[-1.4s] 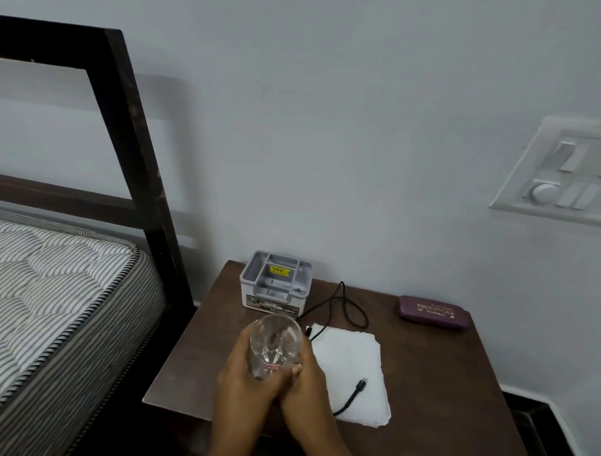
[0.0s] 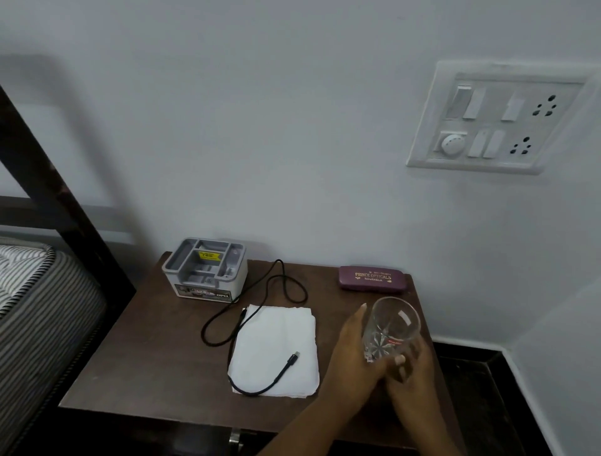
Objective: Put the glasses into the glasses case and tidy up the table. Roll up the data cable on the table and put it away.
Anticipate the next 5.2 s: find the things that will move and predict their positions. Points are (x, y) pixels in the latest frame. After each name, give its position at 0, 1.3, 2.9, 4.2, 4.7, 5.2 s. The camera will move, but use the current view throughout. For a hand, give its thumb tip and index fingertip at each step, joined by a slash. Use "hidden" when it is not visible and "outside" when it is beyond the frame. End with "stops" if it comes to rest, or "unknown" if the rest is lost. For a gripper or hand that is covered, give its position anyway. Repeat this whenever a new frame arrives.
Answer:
black data cable: (261, 315) (261, 315) (256, 311) hidden hidden outside
left hand: (403, 356)/(370, 304) (204, 307)/(207, 274) (240, 315)/(265, 330) unknown
right hand: (376, 369)/(406, 330) (256, 380)/(258, 386) (267, 338)/(261, 336) unknown

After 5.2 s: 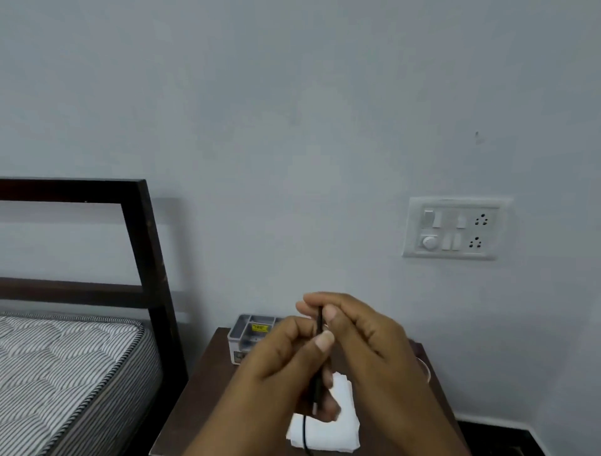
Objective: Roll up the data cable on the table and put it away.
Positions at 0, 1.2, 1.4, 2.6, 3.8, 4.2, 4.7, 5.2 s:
black data cable: (316, 376) (321, 390) (326, 385) (322, 433) (330, 425) (323, 431) (314, 408) (314, 413)
left hand: (327, 337)/(336, 336) (295, 383)/(308, 379) (304, 381)/(312, 366) (322, 406)/(339, 403) (317, 429)/(353, 413) (317, 425)/(337, 445) (303, 365)/(315, 386) (294, 393)/(317, 400)
right hand: (326, 310)/(301, 302) (347, 397)/(345, 390) (350, 405)/(348, 403) (331, 432)/(313, 421) (341, 442)/(332, 420) (334, 441)/(336, 439) (347, 419)/(338, 401) (340, 419)/(336, 394)

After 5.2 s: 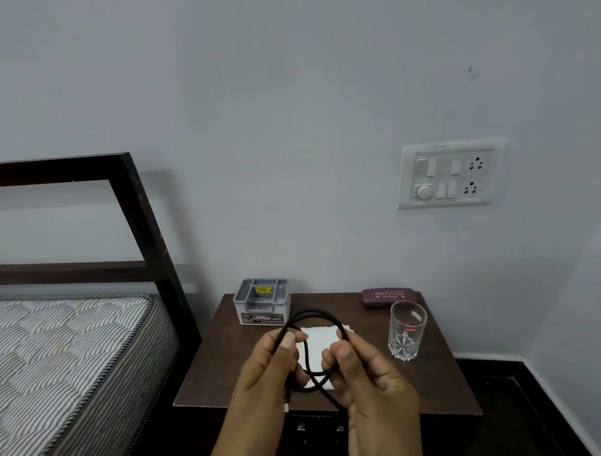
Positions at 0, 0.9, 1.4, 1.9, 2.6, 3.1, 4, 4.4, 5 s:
black data cable: (315, 354) (277, 302) (300, 344) (259, 306) (317, 301) (314, 305) (332, 319) (323, 322) (330, 330)
left hand: (291, 334)/(313, 337) (239, 260)/(257, 267) (273, 304)/(289, 314) (229, 265)/(247, 270) (304, 270)/(317, 291) (290, 267)/(303, 284) (312, 331)/(330, 303) (315, 325)/(318, 303) (311, 347)/(325, 331)
right hand: (334, 349)/(329, 329) (341, 384)/(328, 401) (336, 369)/(334, 367) (329, 368)/(315, 373) (394, 285)/(370, 231) (357, 284)/(322, 270) (353, 280)/(342, 271) (340, 284)/(330, 275) (343, 286)/(334, 276)

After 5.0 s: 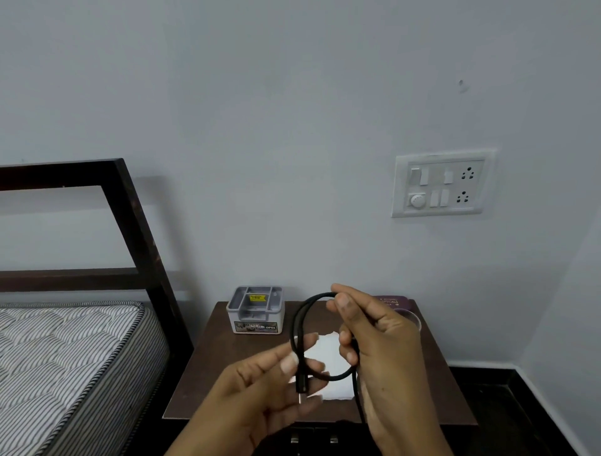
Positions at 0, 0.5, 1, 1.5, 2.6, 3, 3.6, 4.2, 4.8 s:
black data cable: (325, 340) (314, 355) (313, 345) (315, 353) (253, 315) (282, 326) (267, 305) (293, 320) (300, 331)
left hand: (305, 358)/(319, 341) (287, 328)/(300, 320) (287, 324)/(295, 316) (295, 342)/(313, 370) (219, 290)/(242, 291) (276, 310)/(293, 314) (240, 287)/(256, 302) (257, 295)/(276, 308) (268, 310)/(286, 326)
right hand: (338, 295)/(329, 286) (329, 310)/(309, 299) (349, 340)/(335, 311) (342, 336)/(320, 339) (305, 380)/(305, 367) (275, 351)/(278, 339) (317, 336)/(314, 329) (326, 328)/(298, 337) (320, 347)/(311, 345)

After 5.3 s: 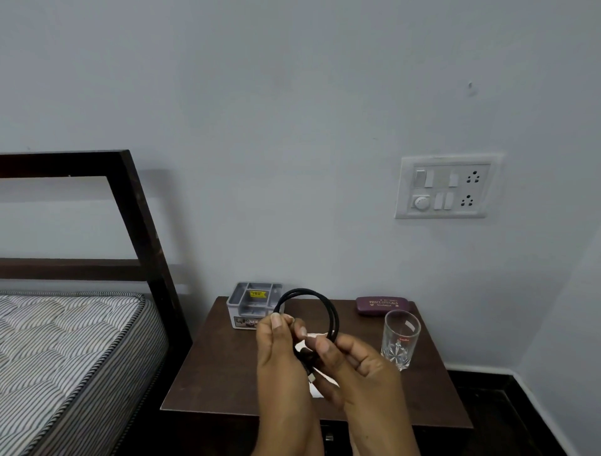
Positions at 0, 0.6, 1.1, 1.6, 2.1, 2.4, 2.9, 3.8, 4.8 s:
black data cable: (307, 325) (317, 337) (323, 340) (317, 368) (301, 374) (294, 381) (305, 352) (339, 348) (298, 382)
left hand: (274, 310)/(297, 324) (289, 331)/(308, 322) (280, 321)/(303, 340) (248, 337)/(264, 327) (308, 331)/(315, 372) (316, 328)/(299, 359) (309, 321)/(332, 305) (304, 380)/(302, 373) (333, 353)/(320, 339)
right hand: (311, 343)/(305, 346) (315, 350)/(313, 343) (323, 356)/(322, 344) (334, 376)/(327, 362) (322, 354)/(310, 319) (319, 358)/(285, 332) (325, 330)/(314, 320) (356, 329)/(346, 332) (313, 365)/(303, 324)

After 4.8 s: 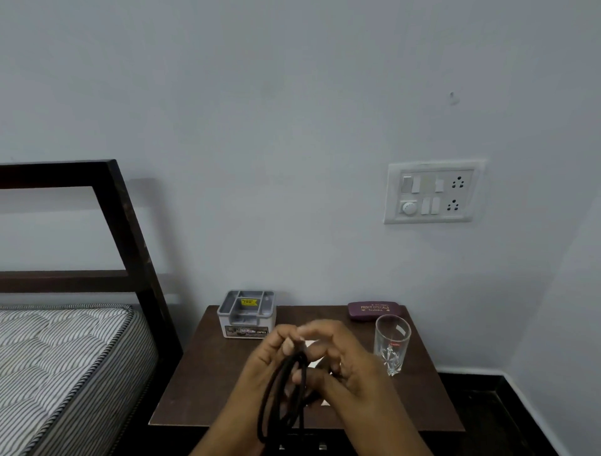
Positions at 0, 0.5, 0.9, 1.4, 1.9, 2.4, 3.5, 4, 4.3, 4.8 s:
black data cable: (285, 393) (318, 350) (315, 369) (296, 384) (310, 382) (312, 377) (324, 385) (314, 389) (300, 393) (294, 404)
left hand: (319, 362)/(307, 348) (299, 398)/(316, 384) unknown
right hand: (300, 374)/(289, 334) (325, 353)/(319, 341) (316, 378)/(312, 372) (305, 396)/(301, 391) (321, 371)/(316, 373) (331, 372)/(314, 370) (343, 370)/(333, 355) (343, 376)/(330, 356) (323, 377)/(309, 358) (316, 381)/(301, 368)

